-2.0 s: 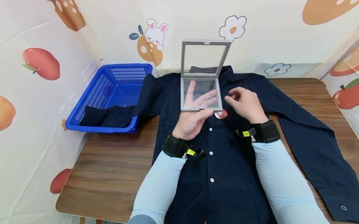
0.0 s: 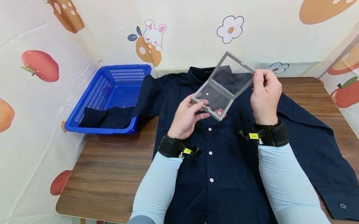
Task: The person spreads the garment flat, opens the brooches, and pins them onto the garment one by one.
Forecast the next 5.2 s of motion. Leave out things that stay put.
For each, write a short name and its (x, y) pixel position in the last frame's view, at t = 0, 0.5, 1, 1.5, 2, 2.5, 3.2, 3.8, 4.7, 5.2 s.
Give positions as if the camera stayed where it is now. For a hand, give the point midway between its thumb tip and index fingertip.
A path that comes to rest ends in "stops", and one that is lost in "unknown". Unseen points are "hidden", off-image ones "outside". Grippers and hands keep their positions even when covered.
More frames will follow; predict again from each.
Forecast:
gray-framed clear display case: (222, 88) (221, 88) (217, 87) (212, 89) (206, 88) (205, 85) (202, 84) (200, 84) stops
left hand: (203, 97) (203, 96) (205, 96) (202, 93) (197, 91) (192, 88) (190, 89) (191, 89) (193, 95) (194, 95)
right hand: (256, 71) (253, 73) (242, 77) (229, 85) (225, 88) (220, 92) (218, 96) (219, 89) (218, 86) (219, 86)

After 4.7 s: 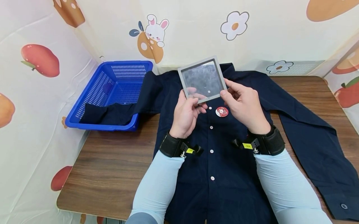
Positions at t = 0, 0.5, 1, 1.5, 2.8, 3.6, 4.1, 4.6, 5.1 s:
gray-framed clear display case: (203, 81) (203, 80) (201, 81) (201, 81) (215, 77) (258, 66) (278, 66) (290, 68) (303, 70)
left hand: (196, 93) (197, 93) (190, 87) (186, 85) (192, 85) stops
right hand: (222, 84) (223, 83) (222, 84) (223, 83) (240, 73) (290, 66) (310, 67) (322, 70) (335, 74)

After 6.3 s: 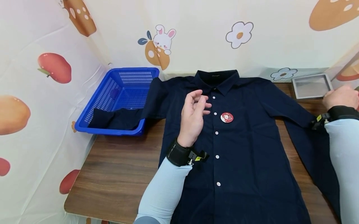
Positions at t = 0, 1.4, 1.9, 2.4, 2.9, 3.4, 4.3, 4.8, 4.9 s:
gray-framed clear display case: (312, 86) (299, 89) stops
left hand: (204, 94) (205, 96) (205, 97) (210, 97) (217, 107) (216, 112) (219, 119) unknown
right hand: (344, 93) (327, 95) (328, 94) (319, 77) (268, 82) (240, 98) (227, 114) stops

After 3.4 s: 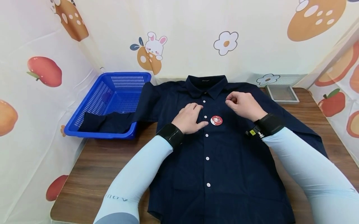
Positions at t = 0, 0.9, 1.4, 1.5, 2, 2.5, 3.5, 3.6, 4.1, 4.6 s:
round red and white brooch: (217, 121) (216, 121) (216, 120) (216, 121) (217, 120) (217, 122) (227, 105) (227, 104) (226, 100) (227, 101)
left hand: (206, 115) (209, 122) unknown
right hand: (228, 102) (216, 117) (217, 119) (217, 119) (218, 119) (219, 119) (228, 102) stops

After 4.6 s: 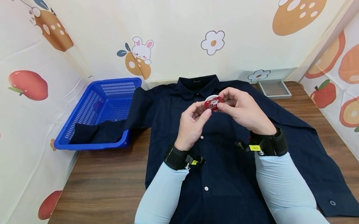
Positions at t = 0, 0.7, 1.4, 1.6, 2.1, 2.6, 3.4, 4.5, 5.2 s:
round red and white brooch: (213, 103) (209, 105) (209, 106) (210, 106) (208, 105) (205, 106) (211, 105) stops
left hand: (210, 107) (206, 106) (206, 106) (206, 105) (202, 103) (203, 104) (207, 106) stops
right hand: (219, 102) (212, 105) (210, 109) (210, 110) (211, 105) (212, 98) (210, 102) (211, 102) (212, 99)

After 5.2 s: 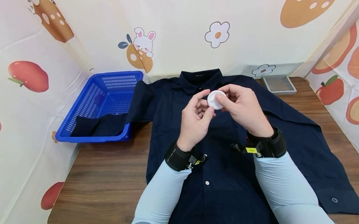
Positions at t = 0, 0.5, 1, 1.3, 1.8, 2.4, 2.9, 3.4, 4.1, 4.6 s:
round red and white brooch: (217, 100) (213, 98) (212, 98) (211, 96) (212, 94) (211, 96) (211, 97) (213, 97) (211, 97) (214, 101)
right hand: (216, 94) (218, 89) (216, 95) (215, 95) (216, 95) (214, 97) (214, 100) (216, 100) (214, 99) (215, 107)

